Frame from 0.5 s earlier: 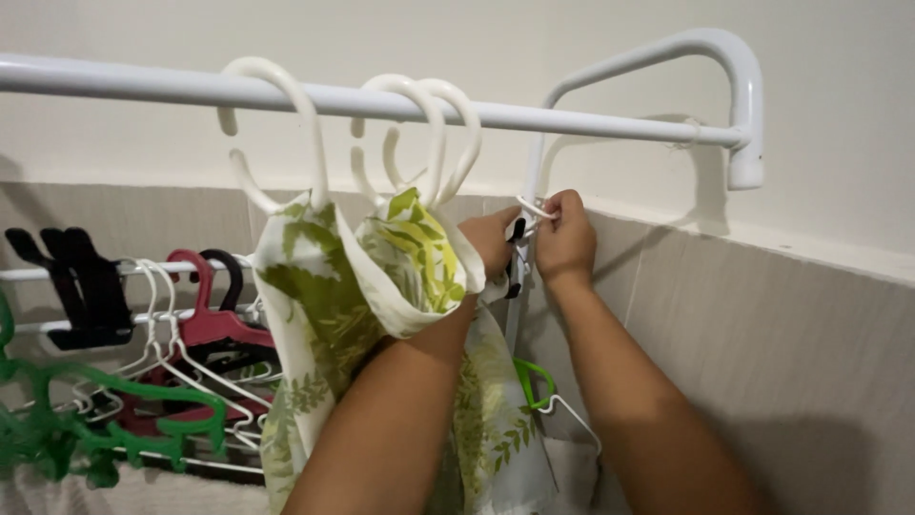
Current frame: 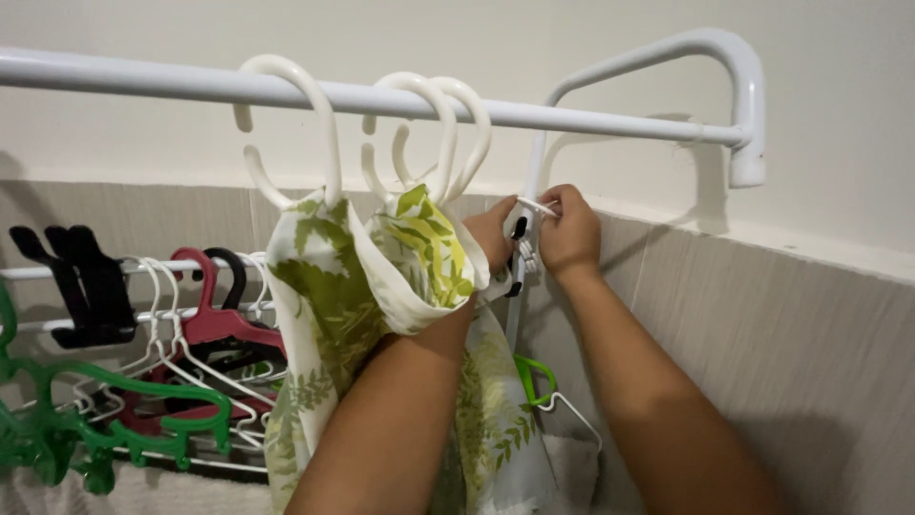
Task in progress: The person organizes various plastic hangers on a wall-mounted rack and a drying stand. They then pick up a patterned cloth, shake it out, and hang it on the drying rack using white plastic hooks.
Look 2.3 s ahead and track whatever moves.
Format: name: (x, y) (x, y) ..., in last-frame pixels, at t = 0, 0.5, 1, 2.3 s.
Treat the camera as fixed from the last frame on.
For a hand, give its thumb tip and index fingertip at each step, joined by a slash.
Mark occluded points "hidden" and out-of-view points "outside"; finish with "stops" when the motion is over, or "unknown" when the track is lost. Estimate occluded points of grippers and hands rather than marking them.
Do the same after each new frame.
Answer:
white plastic C-shaped hook: (538, 207) (527, 216) (533, 234) (531, 205)
left hand: (511, 245)/(510, 195) (515, 247)/(511, 191) (521, 235)/(520, 224) (503, 233)/(521, 181)
right hand: (550, 209)/(552, 202) (535, 223)/(538, 220) (525, 240)/(533, 239) (536, 230)/(536, 212)

